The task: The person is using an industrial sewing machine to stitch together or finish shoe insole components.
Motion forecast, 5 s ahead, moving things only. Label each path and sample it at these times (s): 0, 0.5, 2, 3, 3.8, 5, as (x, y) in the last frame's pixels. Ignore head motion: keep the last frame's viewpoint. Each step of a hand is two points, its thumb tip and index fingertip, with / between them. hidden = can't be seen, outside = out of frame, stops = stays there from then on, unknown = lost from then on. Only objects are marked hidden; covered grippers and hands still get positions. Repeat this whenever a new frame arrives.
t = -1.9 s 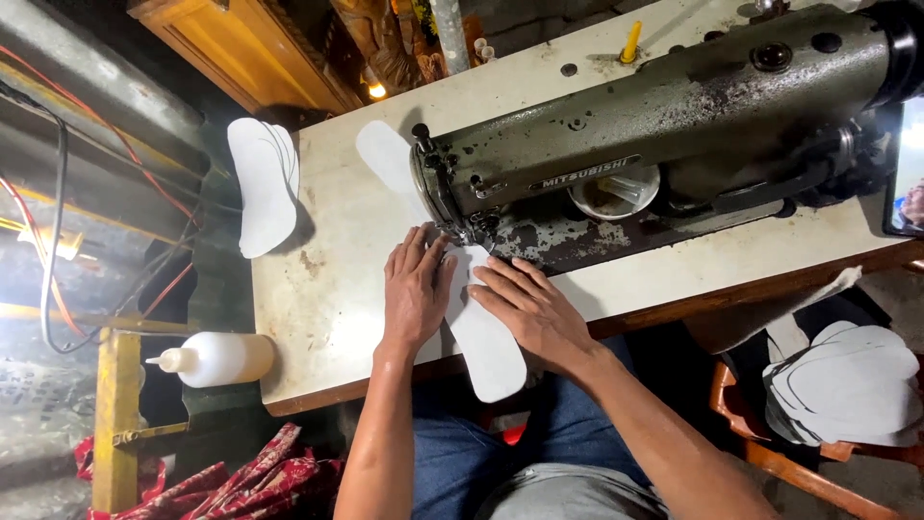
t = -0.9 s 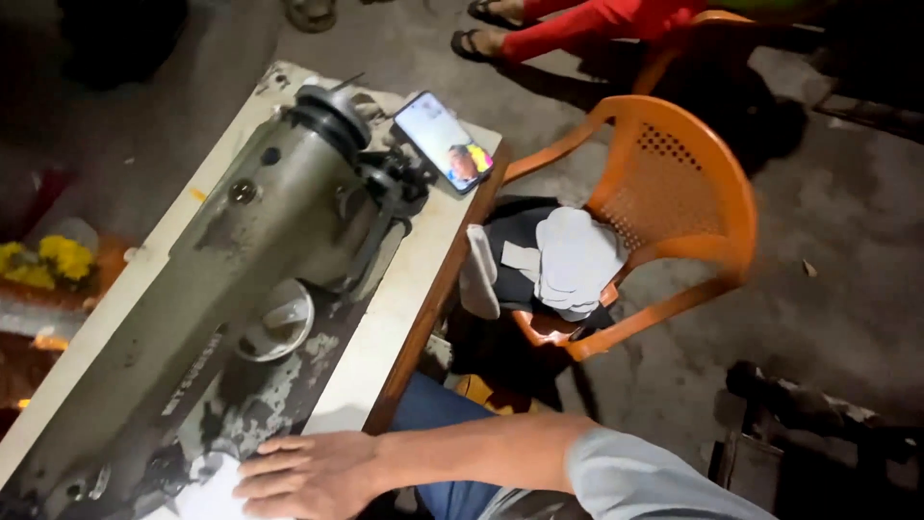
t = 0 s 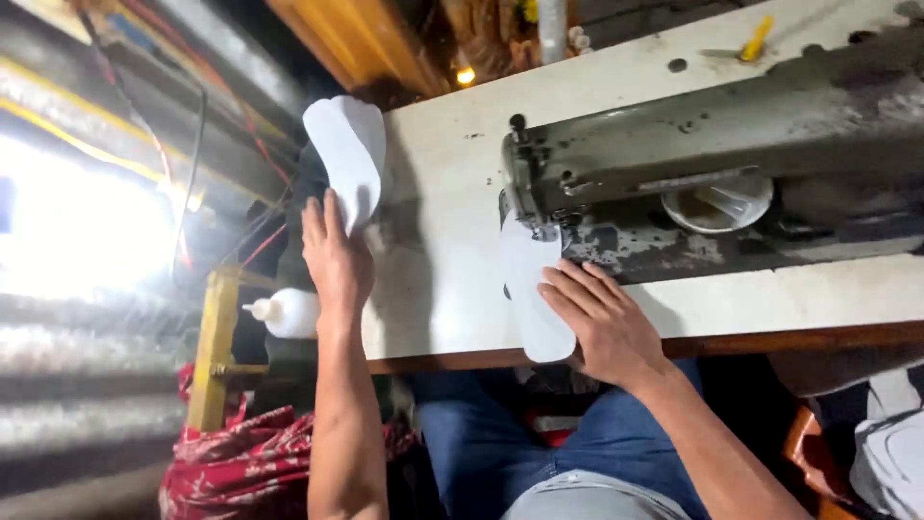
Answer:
white fabric insole: (537, 289) (530, 273) (543, 263) (534, 256) (533, 242) (491, 191)
left hand: (357, 231)/(333, 197) (543, 330)/(531, 291) (549, 321)/(533, 274) (543, 295)/(526, 256) (539, 276)/(532, 242) (533, 265)/(525, 232)
right hand: (568, 337)/(539, 292) (580, 320)/(535, 289) (561, 299)/(558, 273) (549, 300)/(552, 275) (548, 300)/(551, 268) (537, 294)/(549, 254)

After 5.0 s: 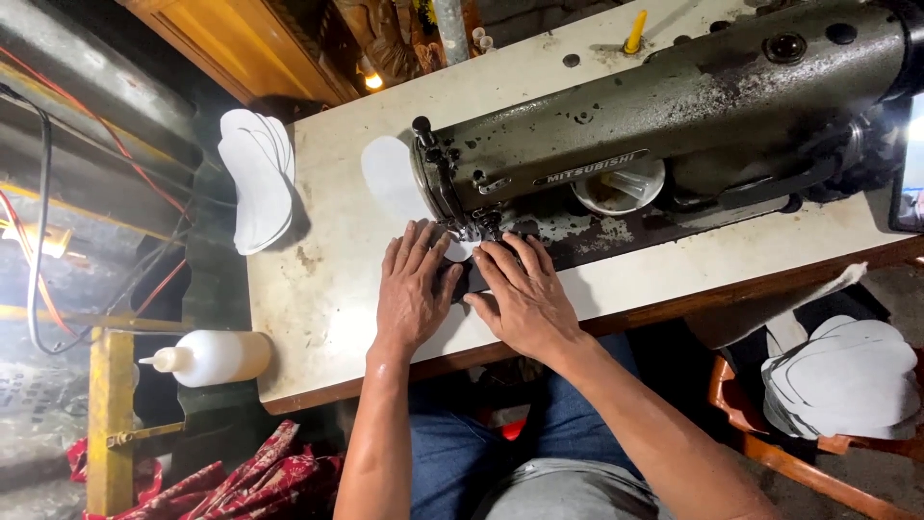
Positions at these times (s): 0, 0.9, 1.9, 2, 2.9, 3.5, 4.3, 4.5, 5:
white fabric insole: (409, 198) (392, 284) (470, 298) (470, 299) (465, 283) (461, 275) (459, 263) (460, 259) (458, 251)
left hand: (462, 268)/(449, 236) (463, 282)/(455, 258) (490, 354)/(483, 321) (499, 363)/(488, 327) (483, 356)/(466, 321) (472, 341)/(459, 312) (468, 318)/(453, 294) (466, 313)/(453, 289) (465, 301)/(450, 279)
right hand: (469, 297)/(476, 255) (476, 301)/(478, 257) (496, 289)/(487, 260) (497, 288)/(487, 260) (499, 286)/(487, 260) (497, 286)/(488, 260) stops

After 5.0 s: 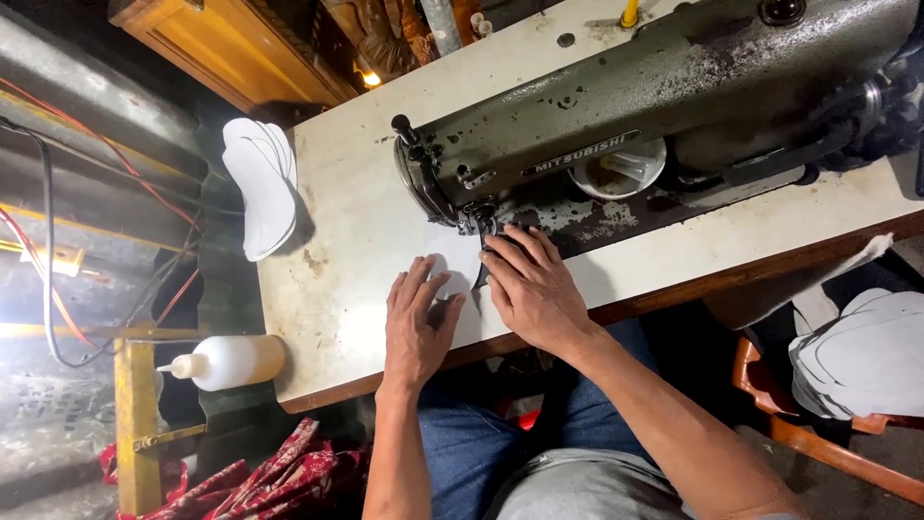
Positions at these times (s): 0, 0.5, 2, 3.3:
white fabric insole: (453, 246) (453, 239) (403, 208) (399, 300)
left hand: (464, 296)/(448, 274) (465, 290)/(457, 267) (457, 264)/(448, 242) (466, 286)/(451, 261)

